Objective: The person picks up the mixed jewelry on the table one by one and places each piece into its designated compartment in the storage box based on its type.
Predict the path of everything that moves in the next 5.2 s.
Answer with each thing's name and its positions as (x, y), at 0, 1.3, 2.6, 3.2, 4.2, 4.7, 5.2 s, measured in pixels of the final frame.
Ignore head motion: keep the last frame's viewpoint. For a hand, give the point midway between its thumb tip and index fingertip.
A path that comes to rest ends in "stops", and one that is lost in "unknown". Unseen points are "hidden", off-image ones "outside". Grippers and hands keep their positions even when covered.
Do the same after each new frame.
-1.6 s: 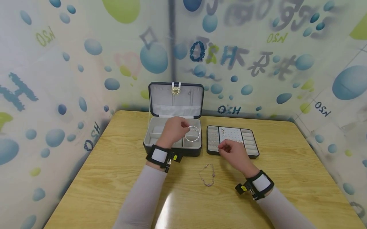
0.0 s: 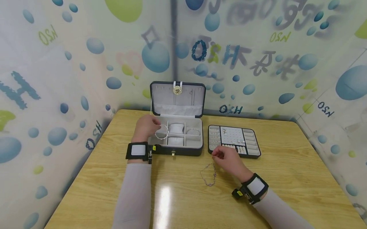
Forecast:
silver bangle: (162, 132) (159, 138) (160, 139) stops
left hand: (156, 126) (156, 131) (156, 133) (155, 133) (154, 132) (154, 133) (164, 129)

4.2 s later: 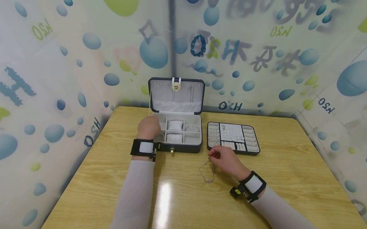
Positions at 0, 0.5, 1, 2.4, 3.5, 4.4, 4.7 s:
left hand: (153, 129) (153, 130) (163, 126) (200, 145) (205, 160) (205, 164) (204, 165)
right hand: (206, 158) (206, 158) (207, 157) (213, 163) (221, 165) (222, 167) (221, 168)

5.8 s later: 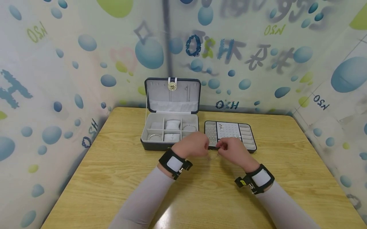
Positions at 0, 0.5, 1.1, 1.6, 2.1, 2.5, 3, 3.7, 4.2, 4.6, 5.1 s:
thin silver chain bracelet: (211, 154) (210, 149) (212, 143) (209, 142) (208, 140) (205, 138) (199, 134) (195, 129) (189, 125) stops
left hand: (199, 151) (199, 146) (200, 141) (200, 133) (202, 131) (199, 128) (196, 124) (192, 119) (185, 114) stops
right hand: (215, 150) (214, 145) (214, 140) (210, 143) (209, 143) (207, 146) (202, 148) (200, 142) (201, 141) (201, 134) (191, 121)

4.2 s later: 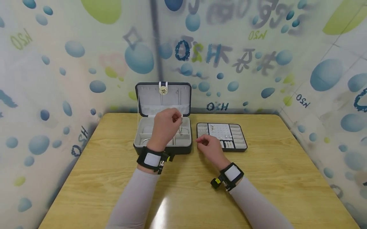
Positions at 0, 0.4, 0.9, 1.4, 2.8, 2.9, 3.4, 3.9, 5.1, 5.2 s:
thin silver chain bracelet: (181, 128) (179, 127) (181, 127) (174, 127) stops
left hand: (177, 118) (176, 116) (177, 117) (172, 116) (169, 118) stops
right hand: (194, 142) (194, 136) (184, 124) (185, 111) (184, 111) (183, 111) (183, 112) stops

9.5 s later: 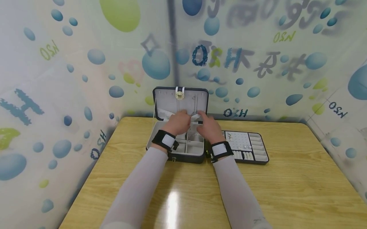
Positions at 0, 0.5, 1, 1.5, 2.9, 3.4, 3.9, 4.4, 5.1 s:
left hand: (186, 126) (186, 123) (187, 122) (186, 120) (185, 95) (187, 94) (188, 93) (188, 96) (180, 116)

